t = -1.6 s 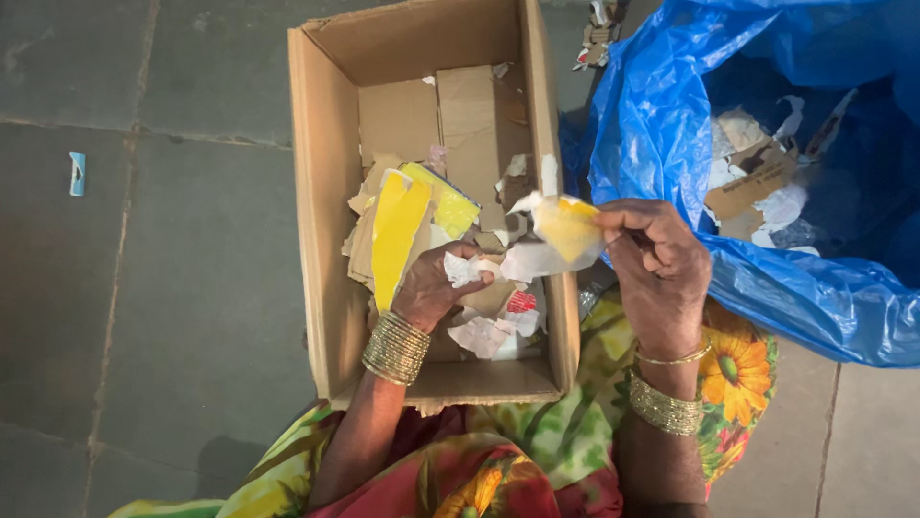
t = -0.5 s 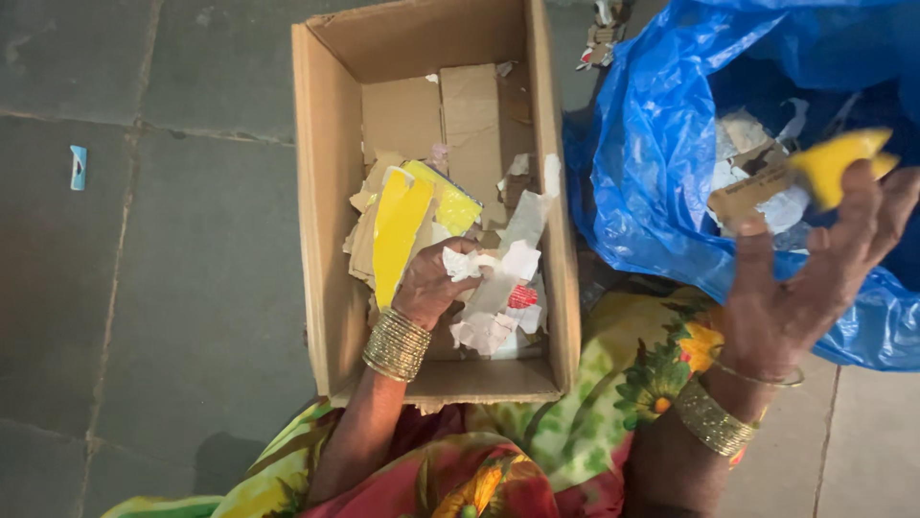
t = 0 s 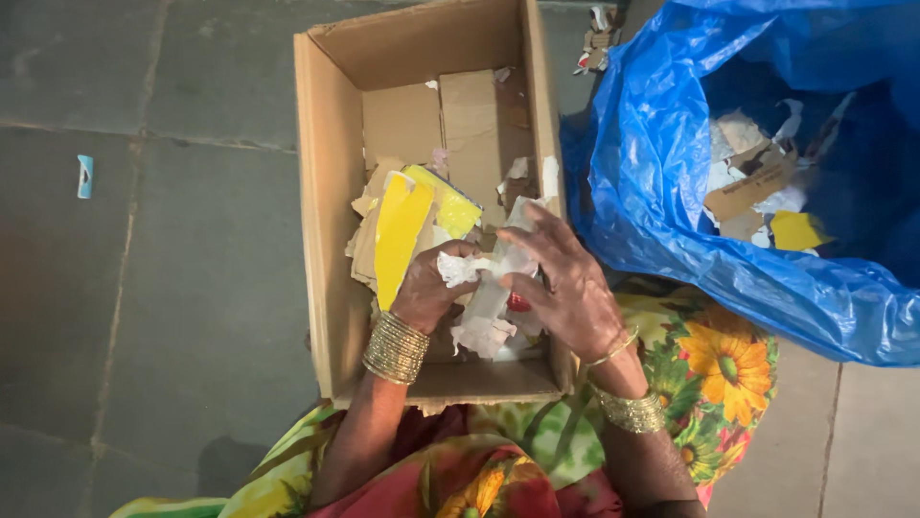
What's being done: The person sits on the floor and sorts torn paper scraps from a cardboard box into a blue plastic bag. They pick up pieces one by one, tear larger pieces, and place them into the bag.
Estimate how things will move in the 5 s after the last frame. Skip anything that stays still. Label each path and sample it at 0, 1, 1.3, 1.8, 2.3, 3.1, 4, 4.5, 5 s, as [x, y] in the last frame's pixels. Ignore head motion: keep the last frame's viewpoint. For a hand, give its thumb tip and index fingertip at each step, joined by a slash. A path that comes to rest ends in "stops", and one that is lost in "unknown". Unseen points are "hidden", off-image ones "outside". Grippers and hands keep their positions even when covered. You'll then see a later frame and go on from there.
long translucent paper strip: [503, 266] [790, 149] stops
small white paper scrap: [517, 259] [510, 256] [583, 222] [723, 208] [723, 208] [723, 208] hidden hidden hidden
crumpled white tissue paper: [457, 268] [449, 265] [448, 264] [422, 254] [404, 242] [402, 244] [440, 260] [447, 260] [458, 265]
white scrap with red pattern: [517, 301] [519, 296] [518, 296] [505, 275] [600, 235] hidden hidden hidden hidden
ragged white paper piece: [483, 335] [481, 331] [478, 331] [473, 318] [466, 295] [461, 288] [727, 190] stops
small square card scrap: hidden hidden hidden hidden hidden hidden [504, 246] [809, 179] [775, 212]
curved white card scrap: hidden [482, 262] [485, 262] [464, 247] [443, 229] [439, 229] [481, 256] [487, 257] [491, 263]
left hand: [482, 286]/[481, 258] [484, 276]/[476, 263] [484, 274]/[479, 256] [463, 257]/[449, 230] [445, 241]/[433, 219] [444, 239]/[429, 213] [482, 265]/[480, 239] [487, 267]/[484, 240] [501, 279]/[499, 244]
right hand: [505, 280]/[507, 229] [524, 262]/[525, 216] [597, 228]/[607, 199] [541, 267]/[553, 223] [632, 250]/[642, 237] [488, 314]/[481, 294] [507, 255]/[513, 213] [751, 196]/[805, 190] [509, 249]/[514, 199]

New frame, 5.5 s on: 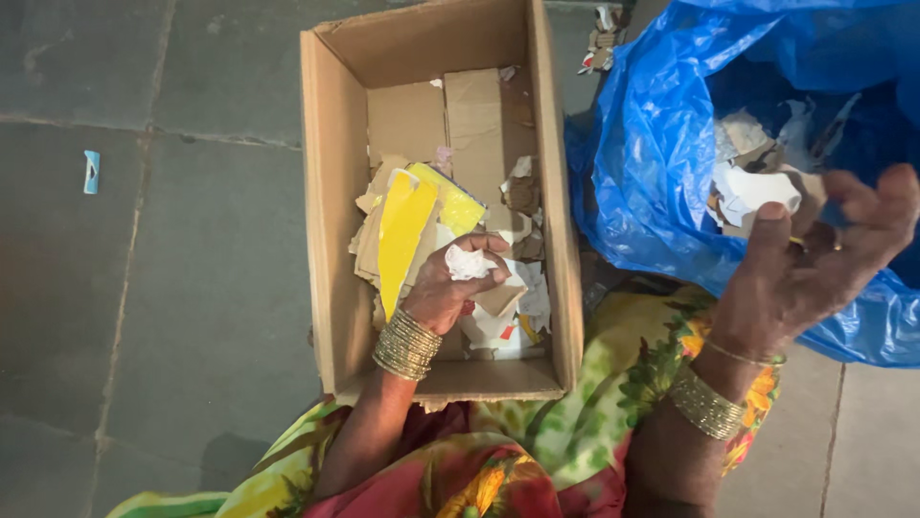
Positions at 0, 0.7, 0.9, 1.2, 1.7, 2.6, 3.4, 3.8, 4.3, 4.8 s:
crumpled white tissue paper: [469, 262] [531, 252] [710, 192] [841, 156] [799, 180] stops
curved white card scrap: [759, 189] [768, 211] stops
white card scrap: hidden hidden [529, 297] [523, 283] [557, 242] [778, 238] stops
brown cardboard scrap: [497, 299] [502, 311] [498, 309] [495, 301] [487, 284] [511, 266] [751, 163] hidden hidden hidden
large white card piece: hidden hidden hidden hidden [470, 271] [467, 269] [474, 267] [740, 156] [735, 141] [735, 141]
left hand: [504, 277]/[504, 247] [510, 289]/[516, 240] [510, 288]/[516, 244] [505, 281]/[507, 240] [491, 261]/[490, 228] [468, 244]/[461, 215] [469, 247]/[460, 221] [510, 285]/[514, 241] [503, 309]/[533, 277] [508, 306]/[517, 300]
right hand: [753, 201]/[799, 192] [575, 231]/[578, 205] [770, 211]/[802, 205] [721, 210]/[763, 190] [572, 241]/[575, 200] [534, 273]/[530, 270] [482, 310]/[476, 277] [693, 218]/[747, 184] [694, 222]/[797, 174] [676, 231]/[724, 190]

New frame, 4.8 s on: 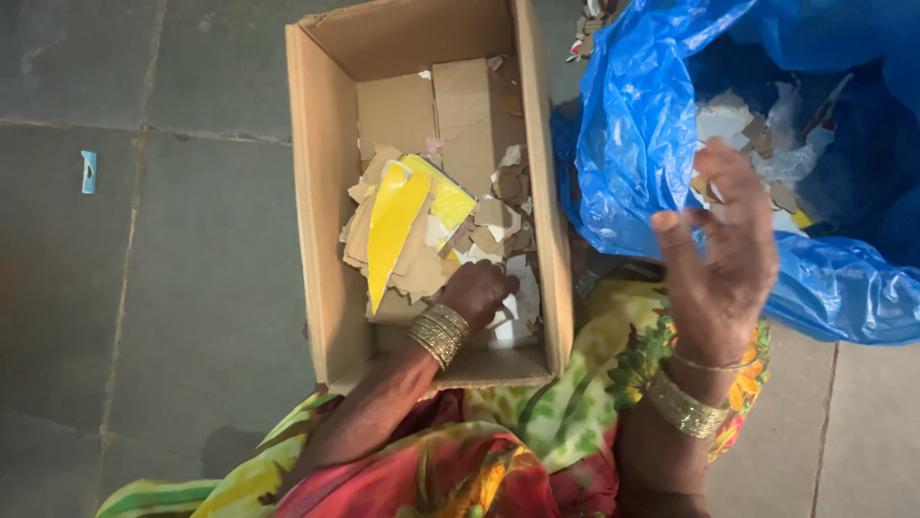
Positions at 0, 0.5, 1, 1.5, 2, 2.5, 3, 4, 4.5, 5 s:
thin white paper scrap: [506, 305] [481, 256] [727, 154] [701, 85] stops
white card with red patch: hidden hidden [492, 262] [481, 248] [662, 172] [769, 141] stops
folded white paper scrap: hidden hidden hidden hidden [471, 246] [485, 261] [493, 272] [699, 159] hidden hidden
tan cardboard piece: hidden hidden hidden hidden hidden hidden hidden [481, 270] [668, 179] [725, 173]
small rounded white scrap: hidden hidden hidden hidden hidden hidden hidden [494, 233] [500, 256] hidden
left hand: [500, 297]/[509, 291] [486, 273]/[482, 243] [485, 264]/[484, 242] [478, 254]/[479, 234] [468, 242]/[474, 230] [491, 261]/[492, 248] [497, 271]/[498, 251] [481, 254]/[483, 233] [483, 256]/[485, 247] [489, 270]/[520, 221]
right hand: [652, 213]/[698, 171] [481, 269]/[479, 237] [713, 184]/[737, 178] [488, 260]/[491, 202] [649, 192]/[675, 193] [488, 250]/[492, 221] [507, 247]/[501, 234] [479, 256]/[491, 201] [698, 206]/[719, 177] [740, 215]/[862, 176]

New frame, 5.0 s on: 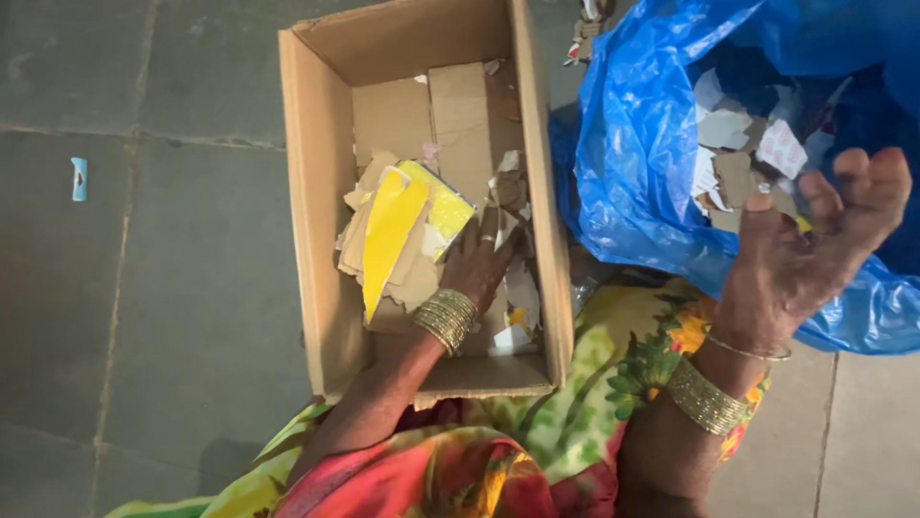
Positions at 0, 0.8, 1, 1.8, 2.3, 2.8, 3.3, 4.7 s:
narrow white paper scrap: hidden hidden hidden [482, 230] [572, 218] [755, 167] hidden hidden
small yellow card scrap: hidden hidden hidden hidden [478, 247] [478, 245] [481, 248] [502, 251]
left hand: [488, 274]/[520, 225] [508, 260]/[503, 248] [493, 255]/[505, 235] [480, 261]/[480, 237] [484, 259]/[485, 236] [488, 259]/[490, 238] [491, 262]/[493, 242] [484, 257]/[488, 240]
right hand: [746, 221]/[872, 183] [685, 206]/[763, 164] [661, 203]/[724, 165] [486, 251]/[489, 231] [601, 200]/[610, 199] [525, 236]/[544, 196] [513, 256]/[520, 227] [554, 240]/[559, 231]

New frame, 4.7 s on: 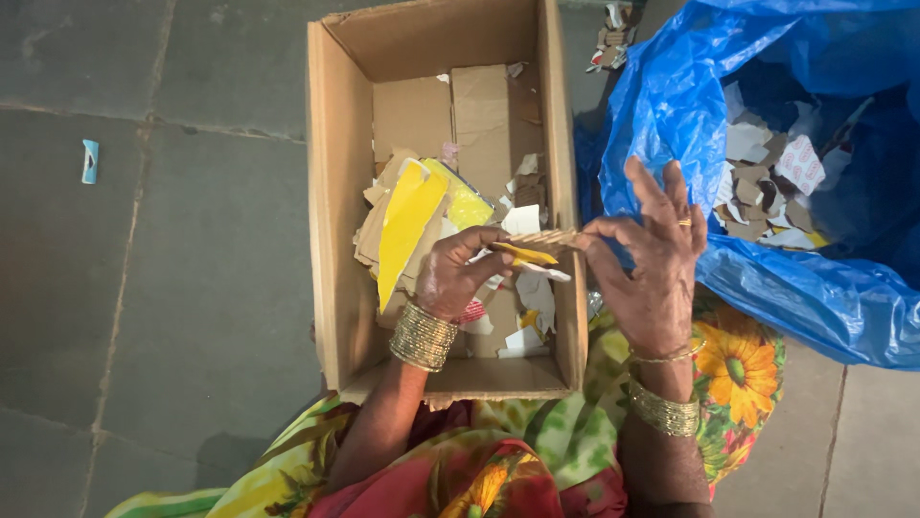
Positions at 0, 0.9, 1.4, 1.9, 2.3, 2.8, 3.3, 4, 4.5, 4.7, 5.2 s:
corrugated cardboard strip: [543, 237] [798, 201] stops
pale card scrap: [540, 269] [513, 257] [598, 248] [685, 239] [762, 231] stops
small yellow card scrap: [525, 253] [524, 251] [524, 250] [670, 191] [739, 209] [739, 209] [739, 209] [739, 209] hidden hidden hidden
crumpled white and red wrapper scrap: hidden hidden hidden hidden hidden hidden [512, 255] [620, 206] [779, 202] [765, 205] [729, 212]
brown card scrap: hidden hidden hidden hidden hidden hidden hidden [507, 255] [504, 241] [507, 239] [515, 231]
torn white paper scrap: hidden hidden hidden hidden hidden hidden hidden [497, 195] [481, 187] [483, 184] [483, 179]
red checkered paper scrap: [471, 309] [471, 309] [471, 309] [471, 309] [482, 302] [492, 295] [503, 288] [482, 250] [477, 240] stops
left hand: [507, 259]/[511, 242] [507, 264]/[516, 252] [509, 257]/[515, 243] [505, 252]/[511, 239] [498, 291]/[519, 260] [503, 283]/[509, 274] [513, 263]/[512, 244] [506, 227]/[500, 210] [494, 217]/[488, 201] [499, 212]/[491, 195] [494, 206]/[488, 188]
right hand: [582, 245]/[589, 236] [527, 272]/[529, 244] [661, 219]/[729, 180] [715, 211]/[737, 236] [731, 230]/[837, 190] [721, 208]/[818, 172] [544, 248]/[553, 214] [629, 206]/[648, 202] [772, 218]/[905, 174] [733, 214]/[831, 179] [525, 236]/[540, 180]

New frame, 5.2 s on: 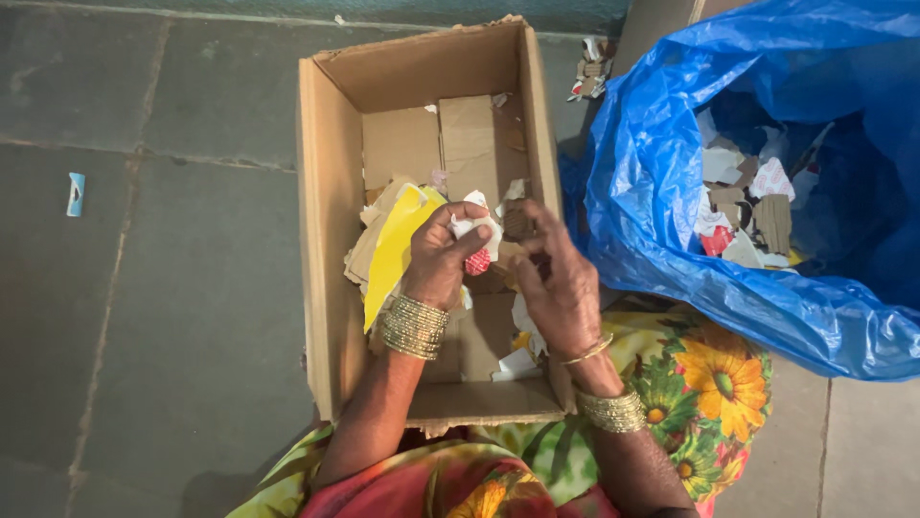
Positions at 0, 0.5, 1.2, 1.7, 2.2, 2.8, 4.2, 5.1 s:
brown card scrap: [509, 256] [786, 206] [772, 234] [772, 234] [772, 234] hidden hidden hidden
torn white paper scrap: [476, 206] [474, 204] [631, 195] [768, 191] [768, 191] [768, 191] [768, 191] hidden
yellow scrap with white back: [489, 237] [488, 238] [500, 269] [505, 253] [504, 257] [785, 227] [769, 237] hidden
red checkered paper scrap: [476, 260] [473, 260] [479, 283] [487, 278] [487, 276] [494, 275] [514, 235] [715, 158]
left hand: [487, 232]/[481, 214] [485, 232]/[479, 214] [503, 260]/[504, 254] [505, 250]/[509, 230] [501, 246]/[505, 228] [507, 250]/[509, 224] [488, 232]/[483, 197] [533, 267]/[530, 210]
right hand: [519, 261]/[532, 206] [779, 238]/[887, 223] [621, 244]/[654, 203] [518, 269]/[540, 220] [539, 259]/[575, 193] [712, 230]/[796, 206] [527, 270]/[521, 249] [682, 230]/[729, 196]

